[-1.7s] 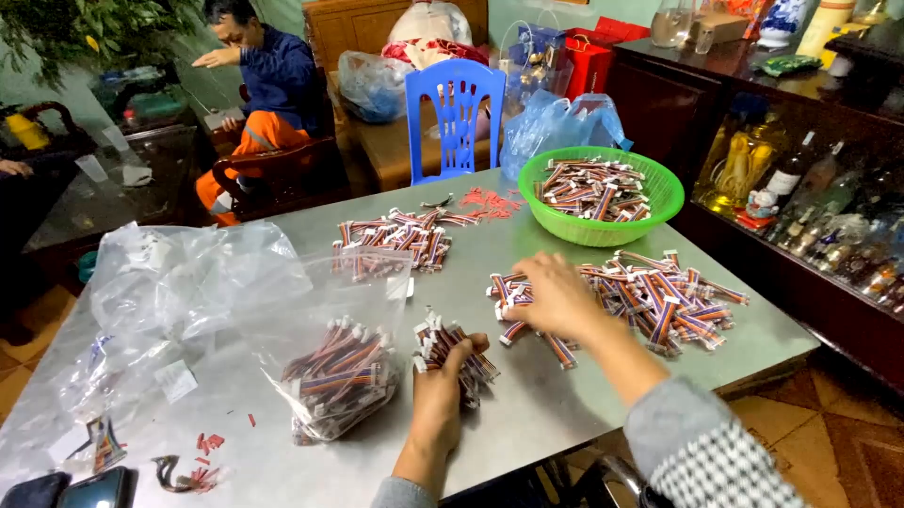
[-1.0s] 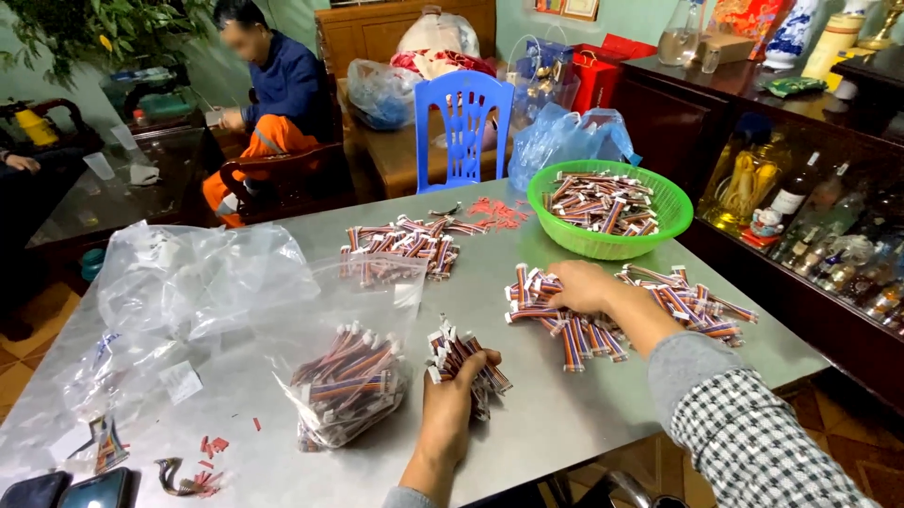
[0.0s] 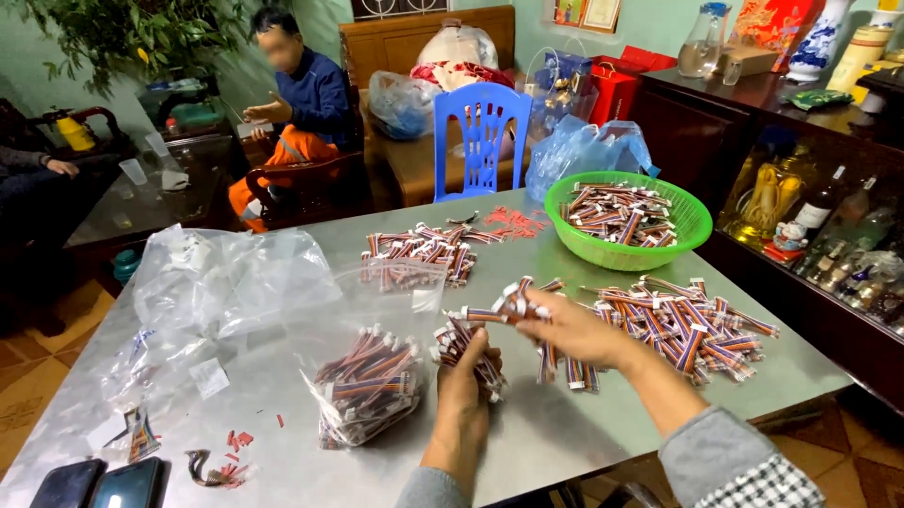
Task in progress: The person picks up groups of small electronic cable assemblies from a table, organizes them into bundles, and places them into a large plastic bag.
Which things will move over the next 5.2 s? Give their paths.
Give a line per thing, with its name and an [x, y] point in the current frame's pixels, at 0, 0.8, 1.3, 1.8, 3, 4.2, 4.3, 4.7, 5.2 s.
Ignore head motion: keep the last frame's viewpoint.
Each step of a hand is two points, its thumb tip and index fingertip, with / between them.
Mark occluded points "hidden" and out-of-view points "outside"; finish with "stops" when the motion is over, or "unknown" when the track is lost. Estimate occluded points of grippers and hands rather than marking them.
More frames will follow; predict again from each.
bundle of cable assemblies: [466, 350] [463, 341] [497, 337] [500, 329] [474, 344] [491, 341] [499, 344] [488, 347] [483, 337]
left hand: [483, 333]/[483, 334] [473, 304]/[476, 323] [546, 333]/[525, 329] [537, 341]/[507, 314] [492, 330]/[496, 327] [510, 358]/[493, 331] [517, 369]/[501, 328] [512, 354]/[498, 329] [506, 357]/[492, 335]
right hand: [513, 326]/[515, 324] [514, 350]/[505, 341] [518, 319]/[513, 317] [513, 298]/[486, 300] [504, 337]/[501, 340] [528, 296]/[511, 292] [513, 298]/[497, 253] [468, 385]/[458, 304] [515, 319]/[511, 311]

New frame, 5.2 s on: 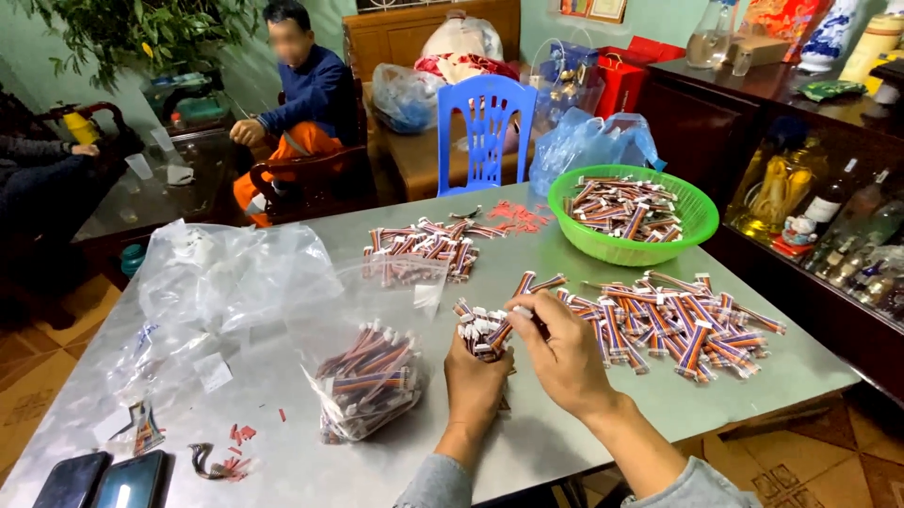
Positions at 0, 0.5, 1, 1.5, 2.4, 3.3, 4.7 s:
bundle of cable assemblies: [483, 334] [479, 339] [485, 351] [500, 362] [439, 263] [390, 283] [364, 281]
left hand: [506, 354]/[492, 332] [508, 344]/[499, 348] [509, 352]/[503, 334] [526, 375]/[513, 364] [487, 295]/[486, 259] [363, 324]/[374, 311] [372, 318]/[376, 298]
right hand: [514, 317]/[510, 309] [558, 290]/[542, 288] [513, 325]/[502, 312] [498, 335]/[493, 272] [503, 304]/[487, 286] [442, 295]/[426, 280] [459, 240]/[457, 246]

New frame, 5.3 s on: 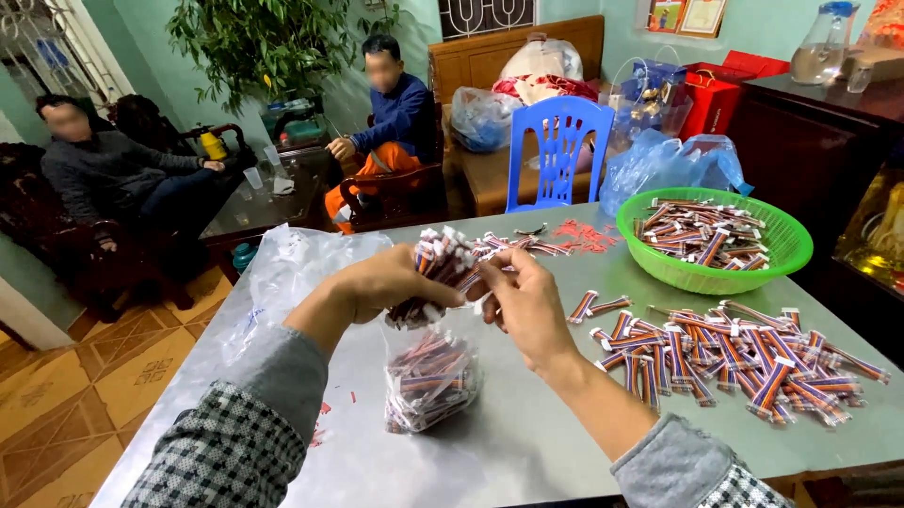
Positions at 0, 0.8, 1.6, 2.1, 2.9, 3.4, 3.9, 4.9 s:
bundle of cable assemblies: [441, 268] [455, 313] [464, 308] [445, 333] [432, 337] hidden hidden hidden
clear zip bag of cables: [431, 370] [431, 380] [414, 393] [431, 378] [430, 384] [435, 378] [446, 372] [431, 362]
left hand: [462, 301]/[456, 286] [428, 337]/[438, 323] [446, 335]/[450, 333] [430, 346]/[447, 341] [412, 352]/[415, 349] [438, 342]/[432, 339] [448, 446]/[442, 340] [555, 417]/[532, 357]
right hand: [481, 263]/[482, 271] [472, 346]/[472, 347] [426, 389]/[424, 381] [470, 348]/[462, 347] [452, 340]/[444, 341] [489, 329]/[484, 310] [564, 341]/[563, 320] [642, 395]/[675, 389]

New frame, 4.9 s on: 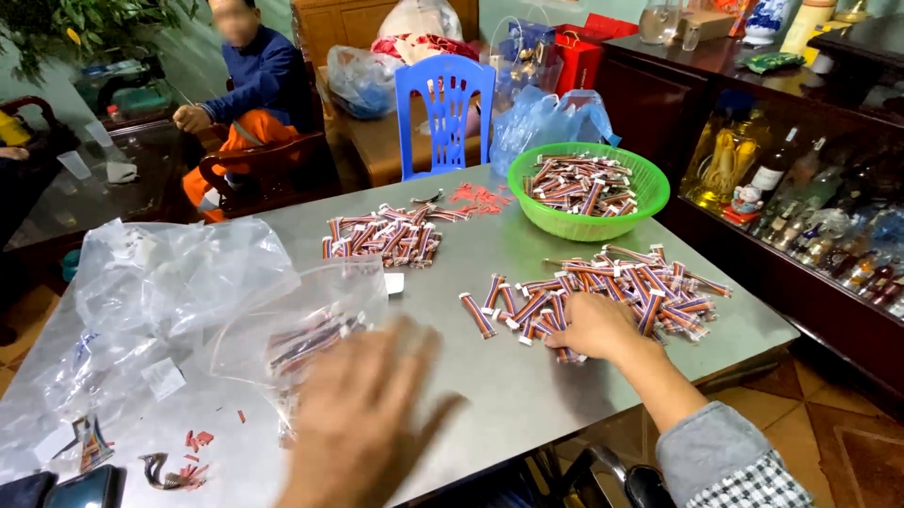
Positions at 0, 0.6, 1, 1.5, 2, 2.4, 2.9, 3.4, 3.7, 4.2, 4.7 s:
bundle of cable assemblies: hidden hidden hidden [522, 309] [512, 296] [506, 279] [486, 288] [483, 306] [455, 314] [443, 309] [454, 313]
left hand: [466, 392]/[434, 333] [516, 324]/[536, 345] [545, 336]/[509, 309] [523, 334]/[500, 314] [514, 323]/[496, 314] [515, 298]/[503, 301] [492, 285]/[500, 300] [504, 314]/[491, 317] [470, 313]/[479, 319] [447, 310]/[462, 329] [472, 337]/[451, 332]
right hand: [546, 344]/[574, 332] [529, 349]/[514, 348] [548, 357]/[565, 341] [557, 349]/[562, 343] [564, 336]/[566, 337] [532, 296]/[529, 300] [514, 316]/[507, 322] [507, 302]/[529, 252] [529, 285]/[534, 280] [551, 315]/[568, 302] [555, 313]/[561, 308]

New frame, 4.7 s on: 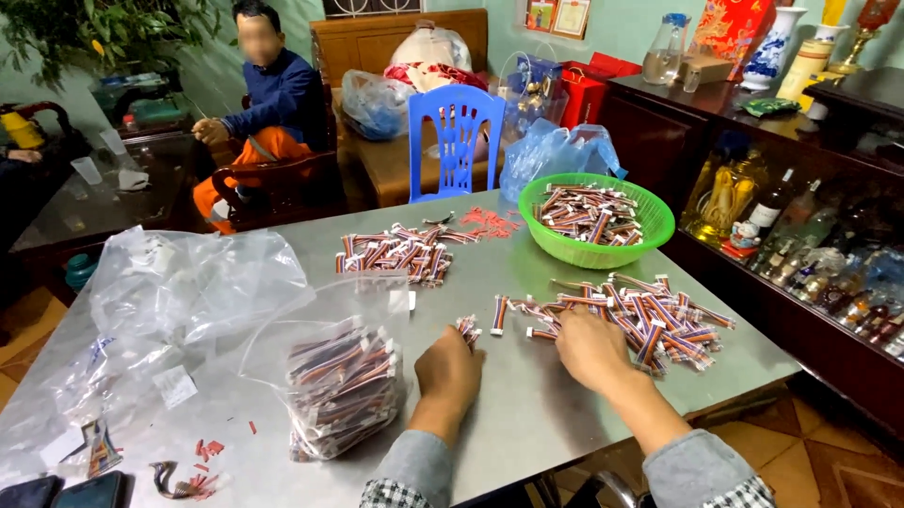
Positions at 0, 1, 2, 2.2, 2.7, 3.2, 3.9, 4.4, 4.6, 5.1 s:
bundle of cable assemblies: [465, 333] [499, 325] [472, 350] [463, 347] [463, 345] [472, 348] [467, 347] [467, 348] [450, 343] [450, 350]
left hand: [481, 357]/[461, 352] [523, 334]/[517, 332] [485, 337]/[483, 324] [464, 329]/[477, 339] [474, 325]/[477, 341] [495, 345]/[493, 351] [489, 342]/[475, 368] [484, 335]/[488, 332] [468, 334]/[461, 341] [464, 339]/[472, 367]
right hand: [563, 337]/[569, 332] [514, 358]/[507, 352] [500, 322]/[494, 291] [488, 375]/[491, 355] [484, 389]/[490, 384] [548, 329]/[528, 305] [551, 338]/[554, 329] [487, 348]/[493, 359] [482, 371]/[466, 372] [518, 286]/[515, 289]

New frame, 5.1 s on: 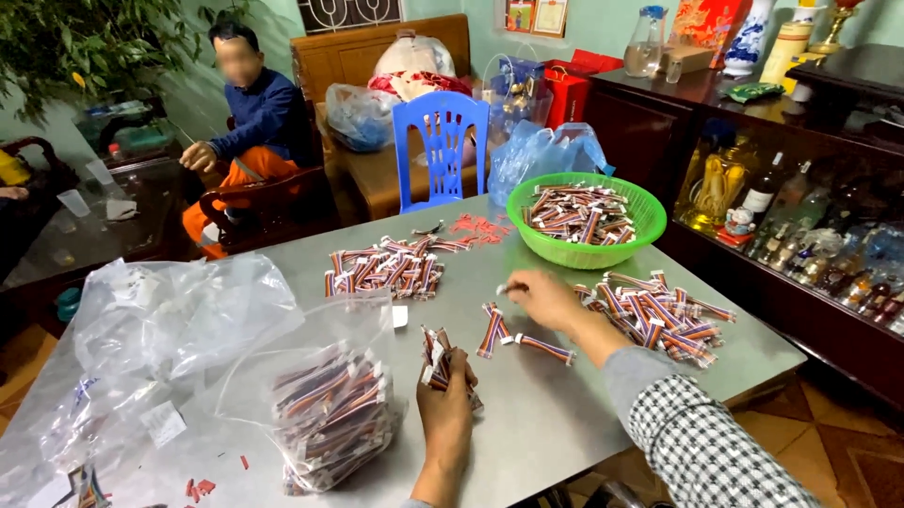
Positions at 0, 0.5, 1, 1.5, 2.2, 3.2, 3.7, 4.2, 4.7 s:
left hand: [458, 354]/[468, 383] [461, 355]/[470, 382] [445, 344]/[458, 357] [459, 354]/[467, 367] [469, 353]/[472, 366] [472, 355]/[470, 369] [465, 354]/[475, 362] [468, 341]/[470, 353] [480, 354]/[457, 347]
right hand: [512, 294]/[509, 298] [479, 339]/[511, 318] [454, 306]/[485, 332] [579, 314]/[596, 299] [554, 312]/[581, 282] [516, 331]/[548, 311] [520, 307]/[530, 316] [466, 363]/[458, 361] [511, 329]/[495, 311]

